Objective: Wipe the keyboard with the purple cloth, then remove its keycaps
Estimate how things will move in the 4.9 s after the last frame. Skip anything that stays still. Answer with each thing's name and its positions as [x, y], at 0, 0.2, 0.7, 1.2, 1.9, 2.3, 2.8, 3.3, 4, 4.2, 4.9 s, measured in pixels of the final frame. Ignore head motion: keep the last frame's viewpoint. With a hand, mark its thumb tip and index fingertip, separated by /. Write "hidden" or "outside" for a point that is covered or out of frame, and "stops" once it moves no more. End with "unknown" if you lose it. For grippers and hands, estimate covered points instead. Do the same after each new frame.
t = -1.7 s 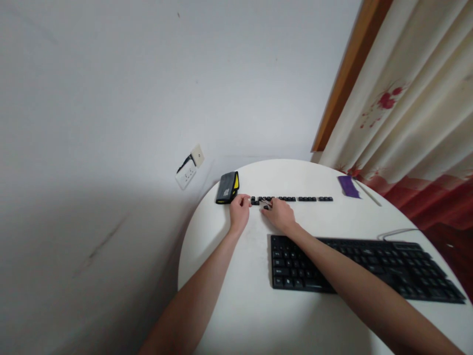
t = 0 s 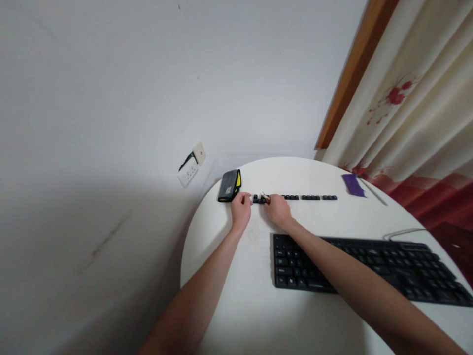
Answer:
wire keycap puller: [267, 198] [267, 198] [267, 198] [280, 191] [318, 237] [308, 239] [314, 239] [325, 237] [322, 244] [323, 242] [329, 239]
black keycap: hidden hidden hidden hidden hidden hidden hidden [307, 233] [299, 233] [302, 233] [298, 226]
left hand: [247, 196]/[252, 196] [247, 197]/[251, 197] [245, 197]/[250, 197] [245, 198]/[250, 197] [261, 198]/[265, 199] [263, 199]/[267, 200] [264, 200]/[268, 201] [288, 217]/[291, 213] [304, 242]/[304, 234] [303, 241]/[305, 233] [299, 230]/[302, 226]
right hand: [267, 204]/[268, 204] [267, 204]/[268, 204] [268, 205]/[268, 204] [274, 190]/[274, 200] [309, 227]/[312, 241] [299, 234]/[299, 244] [305, 231]/[307, 245] [320, 226]/[318, 238] [310, 238]/[307, 246] [311, 236]/[307, 243] [331, 226]/[324, 239]

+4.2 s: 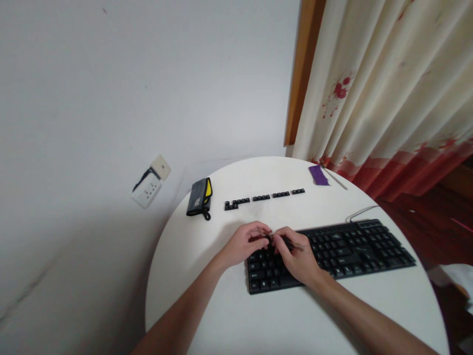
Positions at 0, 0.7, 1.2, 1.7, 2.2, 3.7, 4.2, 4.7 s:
wire keycap puller: [287, 242] [292, 237] [281, 243] [278, 229] [248, 207] [244, 203] [248, 200] [296, 214]
black keycap: [267, 237] [264, 229] [268, 235] [267, 225] [245, 212] [240, 207] stops
left hand: [270, 243]/[272, 234] [266, 233]/[269, 228] [269, 239]/[266, 232] [252, 219]/[256, 219] [218, 205]/[224, 207] [218, 204]/[224, 207] [218, 204]/[224, 207] [222, 205]/[228, 208]
right hand: [275, 238]/[273, 245] [293, 223]/[289, 237] [273, 241]/[267, 235] [271, 228]/[268, 226] [249, 214]/[249, 214] [244, 209]/[245, 210] [246, 205]/[247, 207] [298, 199]/[285, 211]

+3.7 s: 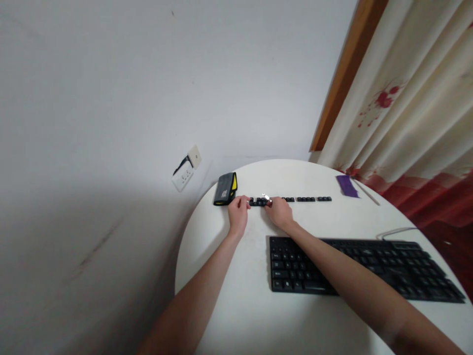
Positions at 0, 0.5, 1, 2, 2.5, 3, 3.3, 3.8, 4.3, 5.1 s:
wire keycap puller: [268, 200] [273, 198] [329, 218] [310, 242] [317, 240] [322, 237] [326, 237] [321, 238] [323, 243] [322, 243]
black keycap: hidden hidden hidden hidden hidden hidden [308, 240] [298, 235] stops
left hand: [246, 197]/[251, 201] [245, 197]/[250, 201] [250, 198]/[255, 202] [264, 204]/[268, 210] [264, 204]/[268, 210] [265, 204]/[269, 210] [273, 210]/[276, 214] [295, 234]/[301, 223] [296, 240]/[299, 229] [297, 234]/[302, 233]
right hand: [268, 207]/[268, 207] [271, 202]/[271, 205] [334, 203]/[316, 214] [304, 239]/[302, 245] [309, 235]/[309, 246] [310, 231]/[310, 241] [317, 226]/[315, 237] [314, 235]/[307, 235] [312, 240]/[304, 241] [309, 238]/[304, 236]

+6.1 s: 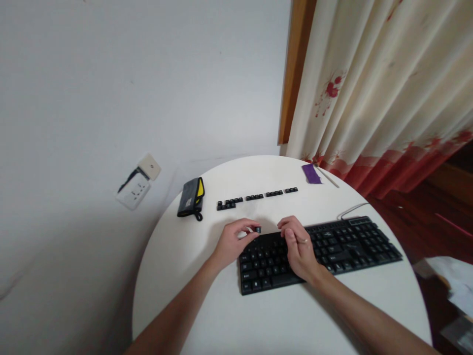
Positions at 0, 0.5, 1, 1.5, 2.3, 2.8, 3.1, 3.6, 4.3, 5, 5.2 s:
wire keycap puller: [289, 235] [276, 244] [267, 215] [243, 208] [242, 204] [241, 203] [249, 198] [294, 215] [290, 231] [283, 236] [279, 237]
black keycap: [258, 230] [261, 237] [254, 214] [240, 210] [237, 206] stops
left hand: [258, 233]/[260, 227] [262, 239]/[263, 235] [220, 210]/[233, 214] [201, 203]/[213, 210] [204, 203]/[216, 210] [205, 203]/[217, 210] [203, 204]/[215, 209] [216, 207]/[226, 215] [230, 211]/[238, 221] stops
right hand: [287, 229]/[281, 240] [266, 243]/[260, 236] [255, 218]/[255, 216] [244, 212]/[247, 214] [241, 208]/[243, 210] [241, 208]/[243, 210] [244, 198]/[246, 204] [294, 201]/[287, 212] [283, 226]/[285, 238] [275, 233]/[275, 239] [274, 234]/[274, 239]

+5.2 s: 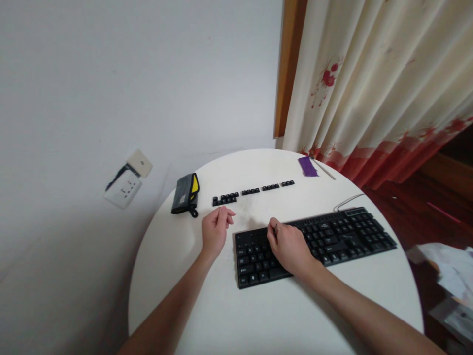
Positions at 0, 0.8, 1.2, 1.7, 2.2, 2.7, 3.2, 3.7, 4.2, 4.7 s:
wire keycap puller: [276, 231] [285, 226] [289, 222] [281, 232] [278, 236] [278, 241] [281, 232] [280, 228] [272, 242] [267, 210]
black keycap: hidden hidden [275, 233] [260, 233] [259, 233] [259, 234] [256, 230] [257, 230] [260, 236] [256, 209]
left hand: [225, 207]/[234, 217] [225, 207]/[234, 216] [227, 207]/[235, 216] [256, 234]/[261, 220] [257, 236]/[260, 227] [259, 240]/[261, 231] [255, 229]/[260, 227] [257, 234]/[259, 227] [260, 240]/[257, 233] [220, 207]/[231, 207]
right hand: [270, 228]/[270, 233] [277, 223]/[278, 235] [280, 217]/[281, 228] [270, 231]/[268, 235] [267, 236]/[262, 238] [266, 239]/[260, 239] [271, 229]/[267, 232] [277, 227]/[268, 230] [263, 240]/[258, 234] [256, 214]/[257, 210]

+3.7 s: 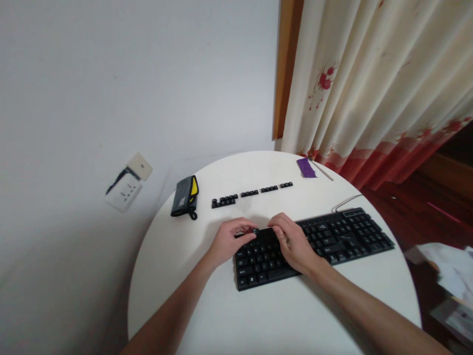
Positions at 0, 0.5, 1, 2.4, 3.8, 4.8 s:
wire keycap puller: [278, 230] [270, 243] [265, 212] [242, 200] [288, 207] [282, 229]
black keycap: [255, 232] [258, 237] [254, 211] [239, 202] stops
left hand: [256, 235]/[257, 229] [258, 242]/[255, 235] [219, 209]/[229, 210] [207, 204]/[217, 210] [207, 206]/[217, 212] [224, 209]/[231, 217]
right hand: [275, 228]/[266, 232] [262, 241]/[256, 236] [255, 216]/[256, 212] [241, 204]/[243, 205] [285, 193]/[279, 203] [275, 226]/[275, 233]

